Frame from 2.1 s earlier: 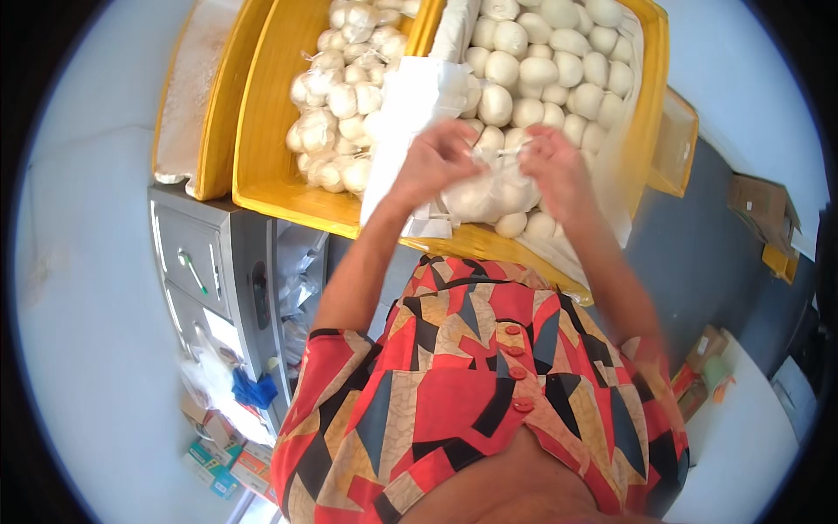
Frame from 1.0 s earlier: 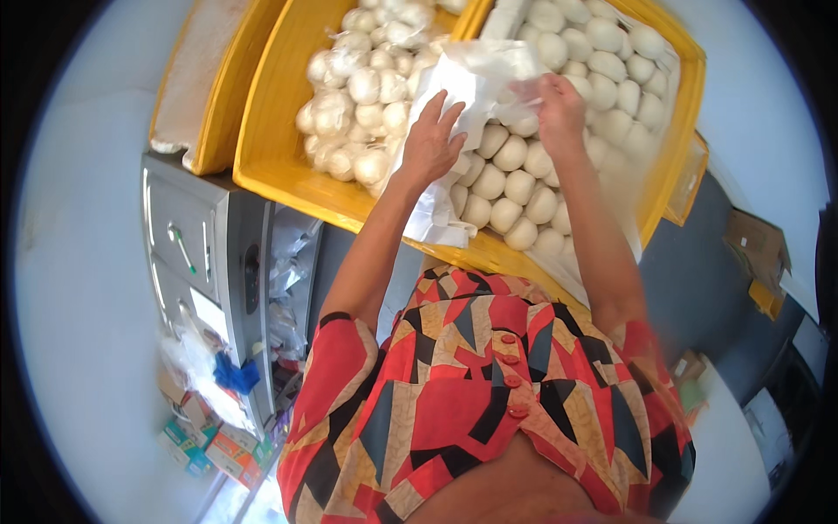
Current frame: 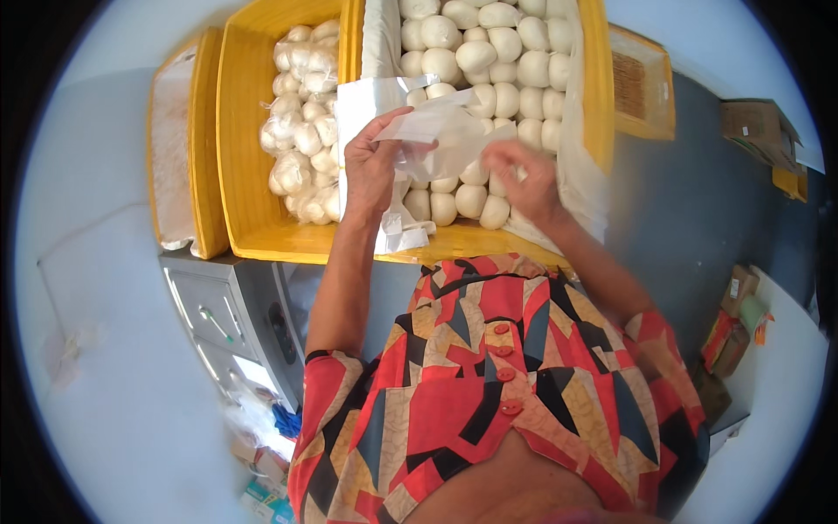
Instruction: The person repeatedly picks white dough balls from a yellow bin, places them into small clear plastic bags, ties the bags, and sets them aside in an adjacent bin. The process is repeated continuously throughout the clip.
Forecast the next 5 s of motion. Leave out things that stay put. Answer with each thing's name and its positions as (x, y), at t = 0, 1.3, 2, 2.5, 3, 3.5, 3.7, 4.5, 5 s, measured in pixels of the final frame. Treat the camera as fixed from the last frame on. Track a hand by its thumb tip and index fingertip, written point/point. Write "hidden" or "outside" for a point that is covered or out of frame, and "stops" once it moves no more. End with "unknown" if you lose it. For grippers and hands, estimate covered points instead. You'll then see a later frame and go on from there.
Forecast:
clear plastic bag: (443, 135) (471, 166) (476, 149) (437, 196) (421, 155) (385, 151) (425, 159) (412, 172) (406, 165)
clump of white buns: hidden hidden hidden hidden hidden hidden hidden (520, 100) (494, 112)
left hand: (403, 129)/(412, 114) (413, 135)/(424, 151) (430, 170)/(430, 171) (416, 168)/(412, 159) (396, 138)/(395, 133) (358, 117)/(355, 108) (402, 135)/(403, 122) (390, 143)/(391, 131) (384, 141)/(379, 126)
right hand: (484, 167)/(484, 158) (474, 168)/(475, 163) (531, 116)/(539, 124) (456, 148)/(457, 146) (431, 110)/(440, 119) (403, 177)/(412, 187) (469, 134)/(469, 126) (525, 90)/(540, 77) (494, 119)/(492, 83)

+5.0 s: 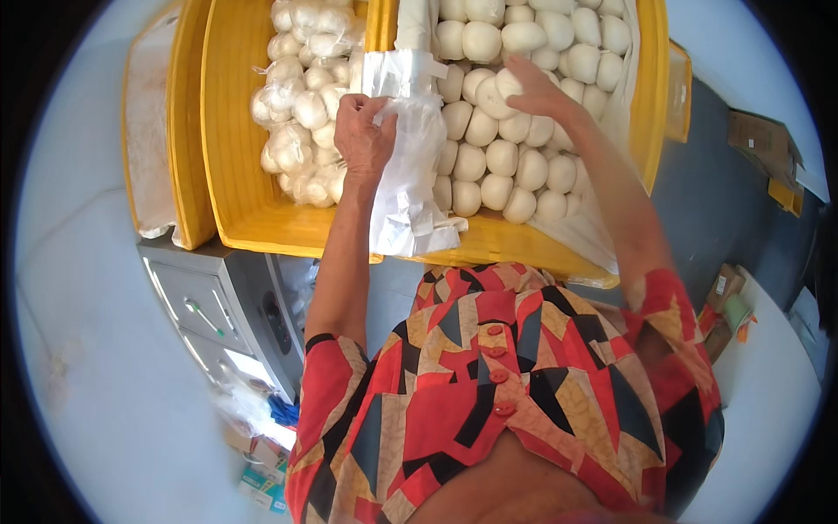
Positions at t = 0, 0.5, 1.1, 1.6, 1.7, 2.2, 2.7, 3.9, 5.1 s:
clear plastic bag: (412, 144) (397, 132) (347, 130) (343, 129) (336, 137) (424, 100) (488, 128) (452, 180) hidden
clump of white buns: (504, 92) (484, 90) (478, 107) (391, 130) (370, 135) (426, 95) (491, 127) (453, 190) hidden
left hand: (390, 119)/(385, 103) (373, 104)/(362, 89) (341, 158)/(306, 138) (328, 150)/(314, 129) (327, 151)/(315, 130) (441, 136)/(446, 115) (422, 95)/(426, 75) (435, 168)/(419, 97) (331, 200)/(328, 189)
right hand: (504, 99)/(504, 63) (473, 118)/(460, 93) (473, 121)/(471, 90) (408, 122)/(364, 101) (370, 136)/(346, 119) (423, 109)/(435, 86) (561, 130)/(561, 129) (483, 159)/(453, 124) (324, 141)/(329, 125)

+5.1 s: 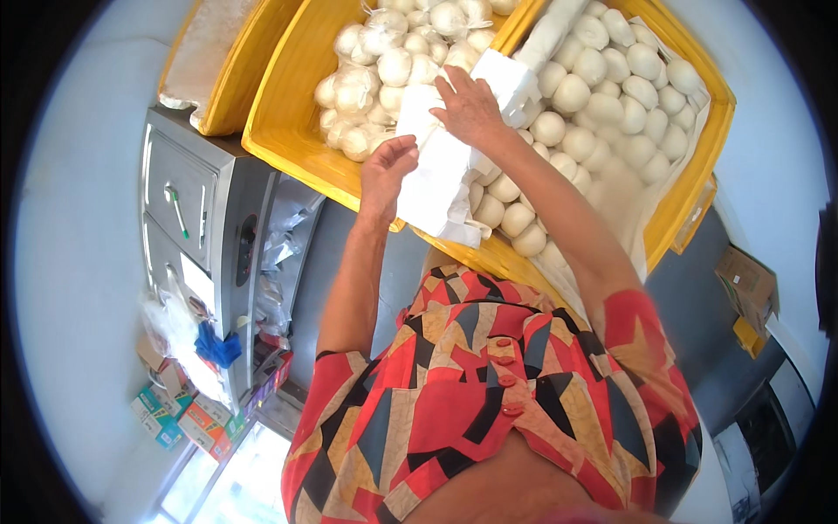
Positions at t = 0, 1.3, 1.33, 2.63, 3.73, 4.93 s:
clear plastic bag: (471, 105) (701, 181) (699, 178) (571, 165) (552, 213) (542, 144)
left hand: (415, 151)/(414, 140) (525, 114)/(514, 82) (549, 118)/(542, 99) (551, 166)/(543, 169) (535, 187)/(553, 183) (525, 105)/(531, 91)
right hand: (434, 97)/(444, 85) (728, 204)/(727, 194) (716, 202)/(714, 193) (625, 182)/(626, 189) (644, 135)/(655, 117) (589, 138)/(591, 85)

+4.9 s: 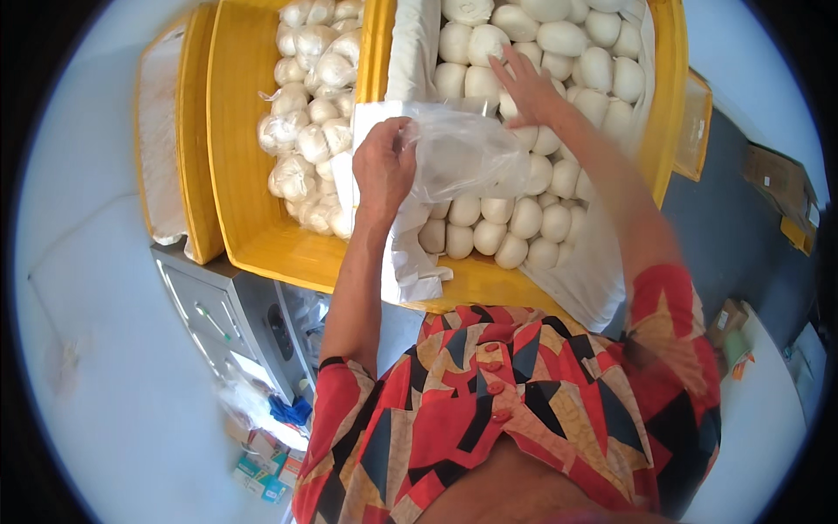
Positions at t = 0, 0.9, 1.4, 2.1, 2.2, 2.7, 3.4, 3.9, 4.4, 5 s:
clear plastic bag: (465, 155) (430, 124) (528, 173) (534, 192) (530, 197) (516, 186) (404, 159) (281, 94) stops
clump of white buns: (516, 94) (445, 145) (525, 165) (538, 198) (532, 206) (520, 180) (400, 165) (281, 97) stops
clear plastic bag: (459, 135) (459, 135) (459, 135) (459, 135) (459, 135) (459, 135) (471, 115) (476, 106) (535, 125) (510, 229)
left hand: (409, 143)/(407, 127) (393, 152)/(389, 148) (508, 183)/(511, 186) (512, 193)/(531, 169) (518, 202)/(532, 165) (444, 203)/(445, 220) (336, 188)/(331, 161) (427, 190)/(393, 154) (418, 182)/(382, 149) (528, 187)/(525, 185)
right hand: (517, 118)/(489, 64) (446, 158)/(442, 119) (524, 165)/(546, 166) (553, 183)/(571, 162) (538, 198)/(547, 151) (566, 210)/(559, 188) (417, 154)/(405, 98) (458, 153)/(472, 131) (548, 139)/(542, 133) (549, 229)/(536, 220)

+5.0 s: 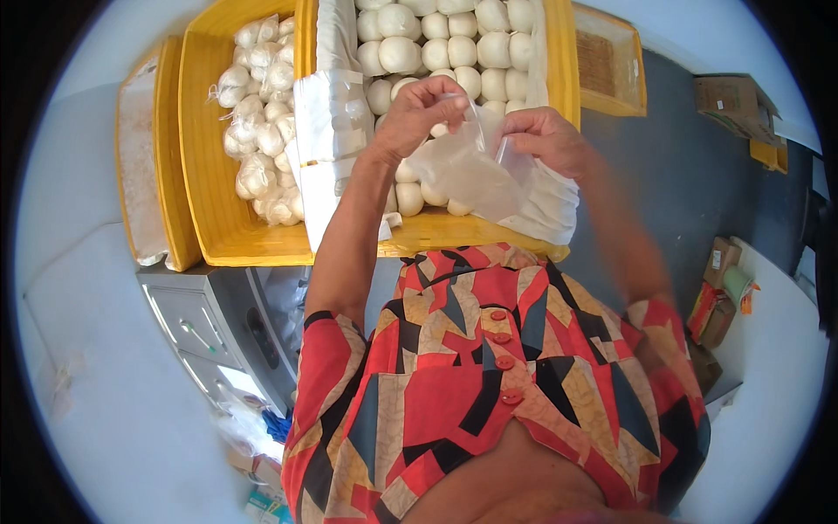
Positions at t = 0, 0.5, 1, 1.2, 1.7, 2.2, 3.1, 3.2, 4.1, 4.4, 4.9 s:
clear plastic bag: (469, 168) (467, 139) (465, 126) (471, 112) (443, 163) (489, 215) (419, 133) (420, 129) (483, 138) (453, 143) (457, 132)
clump of white buns: hidden hidden hidden hidden hidden (463, 18) (486, 67) (498, 55) (482, 135) (447, 137) (451, 123)
left hand: (470, 104)/(469, 107) (452, 88)/(445, 82) (443, 128)/(438, 134) (402, 138)/(397, 140) (401, 152)/(404, 130) (449, 197)/(440, 190) (377, 111)/(367, 108) (373, 108)/(363, 107) (471, 144)/(471, 133) (409, 128)/(407, 120) (403, 120)/(401, 107)
right hand: (505, 149)/(490, 144) (491, 134)/(487, 136) (475, 122)/(487, 123) (526, 74)/(533, 81) (460, 114)/(466, 105) (436, 47)/(449, 3) (501, 81)/(485, 56) (504, 70)/(498, 40) (487, 128)/(483, 118) (501, 154)/(506, 148) (523, 125)/(524, 124)

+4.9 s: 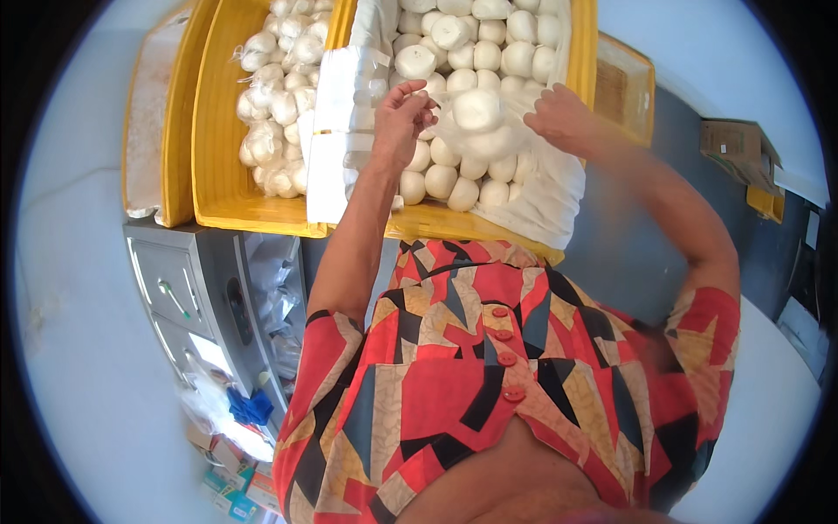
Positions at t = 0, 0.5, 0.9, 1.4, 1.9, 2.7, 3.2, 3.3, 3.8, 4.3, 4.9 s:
clear plastic bag: (479, 123) (482, 117) (482, 160) (459, 146) (465, 177) (377, 72) hidden hidden hidden hidden hidden
clump of white buns: (477, 111) (482, 114) (482, 168) (457, 155) (463, 187) (378, 78) hidden hidden hidden hidden hidden
clear plastic bag: hidden hidden hidden hidden hidden hidden (348, 78) (352, 83) (372, 68) (345, 79) (371, 74)
left hand: (430, 100)/(430, 87) (464, 115)/(465, 78) (470, 139)/(472, 94) (443, 130)/(442, 84) (460, 166)/(463, 131) (313, 37)/(325, 27) (311, 97)/(293, 78) (317, 117)/(305, 102) (352, 96)/(347, 91) (327, 70)/(327, 72) (340, 79)/(325, 77)
right hand: (547, 128)/(548, 126) (485, 103)/(491, 82) (476, 126)/(468, 106) (492, 126)/(470, 102) (472, 169)/(464, 145) (439, 55)/(429, 32) (332, 114)/(344, 110) (340, 96)/(346, 88) (395, 47)/(390, 42) (362, 68)/(364, 58) (396, 61)/(412, 60)

